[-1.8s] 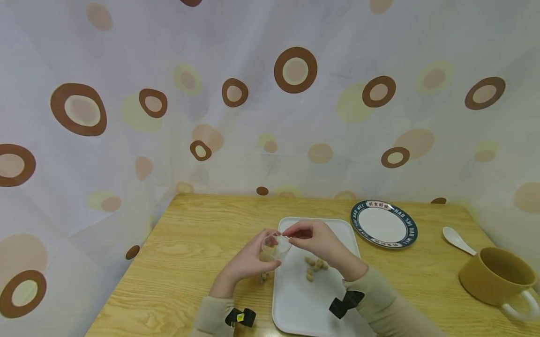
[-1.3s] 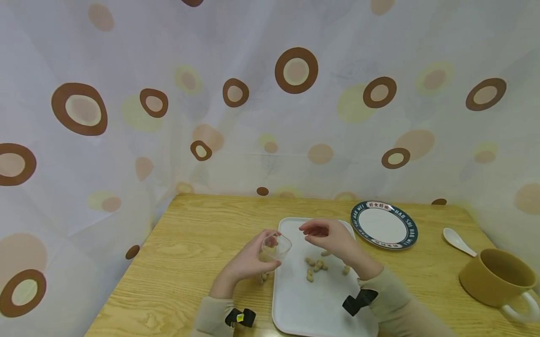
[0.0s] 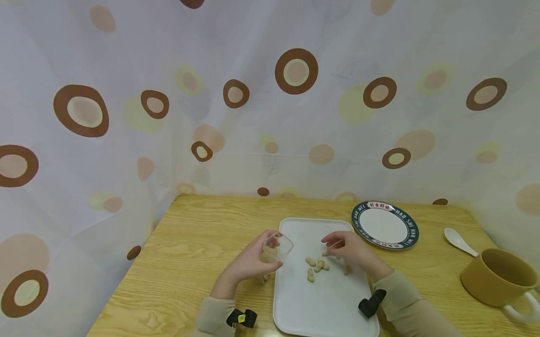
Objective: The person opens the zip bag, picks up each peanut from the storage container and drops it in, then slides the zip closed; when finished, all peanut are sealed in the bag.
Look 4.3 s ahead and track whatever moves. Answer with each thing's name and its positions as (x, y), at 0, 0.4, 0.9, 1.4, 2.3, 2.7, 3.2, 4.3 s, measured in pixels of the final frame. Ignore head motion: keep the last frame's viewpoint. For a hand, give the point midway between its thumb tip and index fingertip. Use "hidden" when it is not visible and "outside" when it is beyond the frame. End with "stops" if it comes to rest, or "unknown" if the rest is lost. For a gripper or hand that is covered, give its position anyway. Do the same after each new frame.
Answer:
peanut in shell: (327, 253) (327, 253) (325, 253) (322, 246) (293, 236) hidden hidden hidden
right hand: (328, 244) (329, 247) (328, 249) (325, 242) (299, 233) (292, 236) (306, 235) (325, 251)

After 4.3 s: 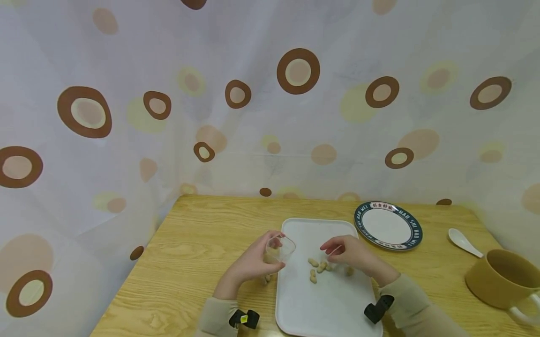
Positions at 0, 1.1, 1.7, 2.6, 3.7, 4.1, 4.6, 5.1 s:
peanut in shell: (321, 267) (321, 267) (322, 267) (317, 245) hidden hidden hidden hidden
right hand: (328, 252) (328, 261) (328, 262) (325, 241) (302, 238) (312, 240) (328, 244) (341, 253)

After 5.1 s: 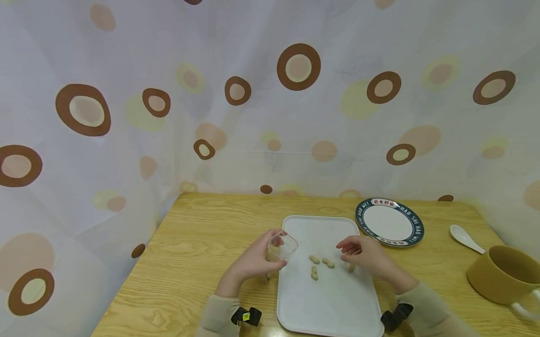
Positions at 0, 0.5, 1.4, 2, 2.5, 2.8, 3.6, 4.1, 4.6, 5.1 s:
peanut in shell: (351, 268) (351, 268) (349, 265) (332, 243) (302, 238) (288, 247) hidden hidden hidden hidden
right hand: (342, 250) (351, 260) (351, 261) (336, 240) (307, 236) (299, 237) (317, 239) (327, 248) (331, 254) (329, 259)

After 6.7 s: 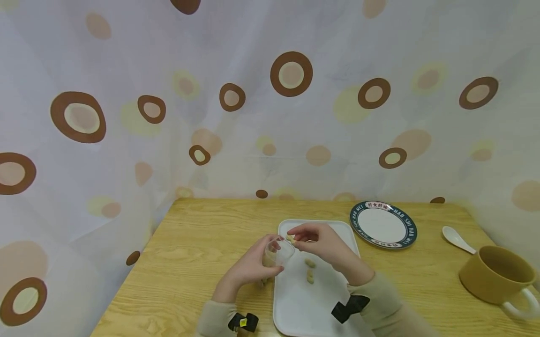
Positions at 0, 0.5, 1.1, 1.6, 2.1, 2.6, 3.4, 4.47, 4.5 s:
peanut in shell: (310, 263) (310, 263) (310, 263) (310, 263) (310, 263) (310, 263) (309, 262) (308, 240) (307, 241)
right hand: (296, 236) (297, 239) (309, 241) (315, 247) (315, 255) (314, 259) (314, 258) (312, 237) (311, 237)

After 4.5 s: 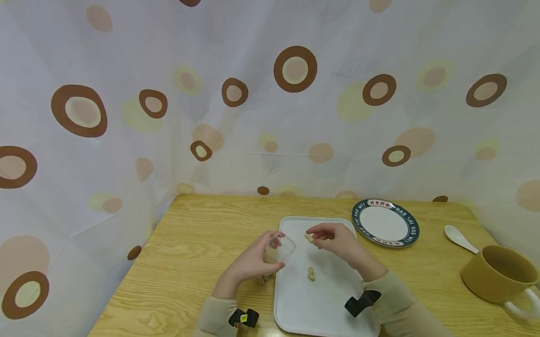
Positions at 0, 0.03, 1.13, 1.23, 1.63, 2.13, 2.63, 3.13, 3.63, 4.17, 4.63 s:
peanut in shell: (311, 273) (311, 273) (311, 273) (311, 273) (311, 273) (311, 273) (311, 273) (311, 273) (312, 272) (309, 253) (303, 239)
right hand: (314, 234) (313, 234) (306, 237) (307, 238) (311, 242) (315, 252) (312, 262) (311, 266) (313, 268) (312, 247) (306, 233)

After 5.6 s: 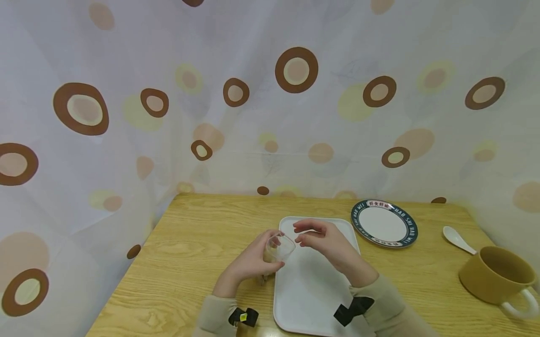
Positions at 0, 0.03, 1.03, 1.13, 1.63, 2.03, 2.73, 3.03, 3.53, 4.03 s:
clear zip bag: (276, 254) (276, 254) (277, 252) (278, 251) (288, 242) (294, 238) (300, 238) (305, 243) stops
left hand: (289, 244) (289, 244) (291, 243) (291, 242) (301, 231) (303, 225) (305, 224) (301, 222) (301, 228) (302, 227)
right hand: (301, 228) (301, 228) (304, 235) (304, 235) (306, 233) (309, 228) (316, 226) (323, 223) (329, 224) (324, 225)

